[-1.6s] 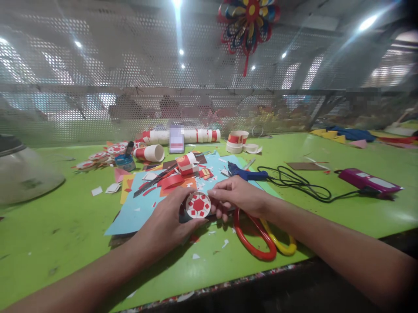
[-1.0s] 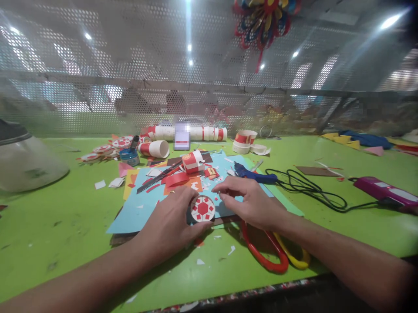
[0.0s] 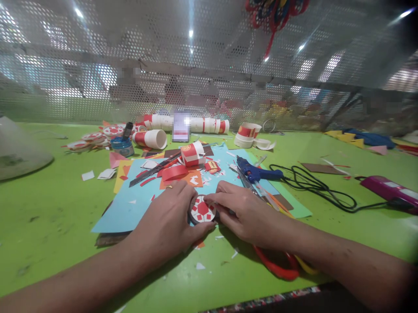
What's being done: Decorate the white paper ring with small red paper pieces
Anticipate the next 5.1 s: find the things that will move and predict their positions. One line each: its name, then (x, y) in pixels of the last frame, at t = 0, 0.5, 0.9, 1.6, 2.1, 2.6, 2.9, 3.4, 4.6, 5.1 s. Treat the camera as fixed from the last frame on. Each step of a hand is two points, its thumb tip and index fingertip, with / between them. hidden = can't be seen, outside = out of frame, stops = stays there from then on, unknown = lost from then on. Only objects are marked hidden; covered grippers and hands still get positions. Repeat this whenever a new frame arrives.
white paper ring with red decorations: (202, 210) (203, 209) (202, 209) (202, 210) (202, 210) (202, 209) (202, 209) (202, 209) (205, 195) (207, 194)
left hand: (207, 219)/(196, 208) (207, 219)/(196, 207) (208, 219)/(196, 207) (209, 217)/(195, 208) (210, 217)/(194, 209) (210, 215)/(194, 210) (210, 216)/(194, 210) (209, 215)/(193, 209) (210, 206)/(201, 186) (206, 208)/(203, 182)
right hand: (218, 209)/(205, 206) (218, 208)/(211, 214) (217, 208)/(207, 212) (215, 211)/(206, 212) (216, 215)/(211, 218) (220, 211)/(210, 215) (218, 214)/(213, 219) (221, 211)/(210, 215) (221, 189)/(219, 195) (216, 193)/(221, 202)

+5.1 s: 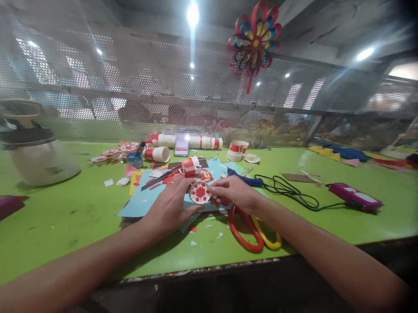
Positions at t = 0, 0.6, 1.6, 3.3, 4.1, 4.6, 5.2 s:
white paper ring with red decorations: (200, 192) (200, 193) (200, 194) (233, 155) (201, 189) (197, 197) (200, 200)
left hand: (199, 204)/(197, 184) (199, 202)/(198, 186) (198, 204)/(198, 188) (199, 205)/(198, 213) (197, 204)/(195, 177) (198, 206)/(199, 186) (197, 210)/(199, 190)
right hand: (205, 190)/(210, 198) (205, 190)/(203, 192) (206, 191)/(205, 194) (235, 151)/(234, 151) (209, 182)/(202, 180) (210, 184)/(204, 176) (199, 212)/(194, 182)

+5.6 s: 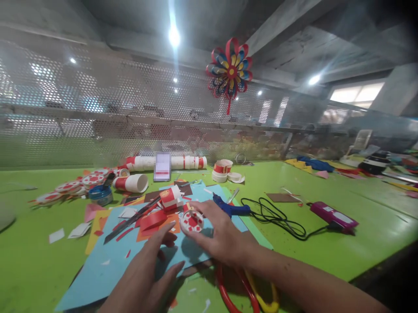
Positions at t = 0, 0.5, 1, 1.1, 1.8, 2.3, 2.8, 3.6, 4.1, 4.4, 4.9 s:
white paper ring with red decorations: (191, 223) (220, 187) (237, 181) (238, 182) (248, 178) (254, 176) (235, 181) (230, 183) (230, 183) (213, 195) (169, 238)
left hand: (175, 259)/(174, 226) (172, 257)/(173, 229) (178, 264)/(174, 280) (178, 263)/(174, 279) (179, 270)/(175, 282) (182, 267)/(176, 283) (181, 266)/(178, 282) (181, 274)/(170, 298) unknown
right hand: (189, 233)/(188, 205) (217, 187)/(220, 175) (234, 180)/(236, 176) (235, 180)/(237, 176) unknown

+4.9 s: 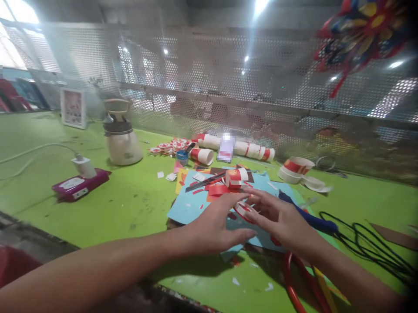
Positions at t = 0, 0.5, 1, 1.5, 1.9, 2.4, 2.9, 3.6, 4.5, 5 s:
white paper ring with red decorations: (244, 210) (247, 205) (233, 192) (231, 187) (222, 183) (229, 185) (237, 187) (226, 165) (217, 158) (221, 161)
scissors with red and yellow handles: (304, 271) (304, 271) (308, 266) (305, 261) (314, 254) (393, 283) outside (322, 231) (281, 222) (274, 227)
left hand: (255, 234)/(257, 194) (254, 217)/(254, 194) (241, 198)/(233, 176) (236, 194)/(232, 176) (225, 177)/(229, 176) unknown
right hand: (248, 213)/(242, 192) (256, 205)/(247, 187) (324, 280)/(309, 257) (325, 305)/(304, 254) (301, 257)/(301, 254) (367, 274)/(346, 258) (402, 243)/(371, 237) (333, 222)/(297, 234) (302, 226)/(261, 218) (294, 225)/(254, 231)

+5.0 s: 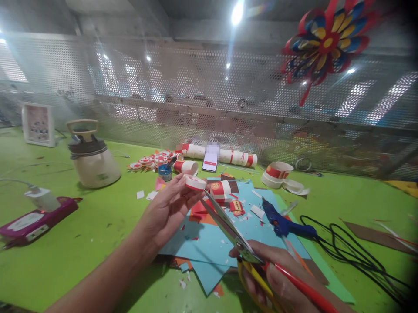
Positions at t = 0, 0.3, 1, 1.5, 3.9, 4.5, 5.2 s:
white paper ring with red decorations: (195, 183) (198, 186) (192, 188) (203, 189) (190, 196) (194, 200) (189, 204)
scissors with red and yellow handles: (251, 257) (252, 260) (251, 250) (253, 250) (257, 255) (261, 260) (257, 254)
left hand: (187, 179)/(192, 167) (190, 182)/(194, 172) (201, 192)/(197, 177) (199, 190)/(212, 187) (203, 216)/(196, 181) (201, 223)/(204, 180) (195, 225)/(204, 185)
right hand: (265, 262)/(232, 262) (265, 262)/(232, 258) (261, 251)/(239, 263) (262, 251)/(236, 253) (268, 302)/(246, 246) (258, 297)/(247, 246) (258, 280)/(250, 245)

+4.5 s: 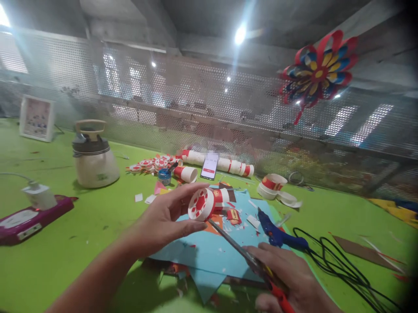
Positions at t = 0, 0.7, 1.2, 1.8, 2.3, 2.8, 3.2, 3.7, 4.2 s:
white paper ring with red decorations: (201, 205) (197, 209) (195, 212) (195, 210) (194, 211) (195, 210) (192, 202) (194, 209) (193, 214)
scissors with red and yellow handles: (259, 268) (254, 263) (255, 267) (254, 265) (255, 267) (255, 267) (251, 262) (256, 262) (256, 265)
left hand: (207, 228)/(211, 187) (203, 229)/(211, 192) (198, 234)/(210, 194) (200, 231)/(210, 192) (200, 233)/(211, 195) (199, 230)/(209, 192) (194, 221)/(200, 186) (191, 232)/(204, 190) (191, 235)/(207, 196)
right hand: (255, 305)/(245, 254) (254, 289)/(248, 254) (253, 292)/(246, 256) (251, 290)/(246, 255) (253, 293)/(246, 258) (251, 286)/(245, 257) (253, 280)/(241, 254) (259, 275)/(244, 257) (255, 278)/(245, 265)

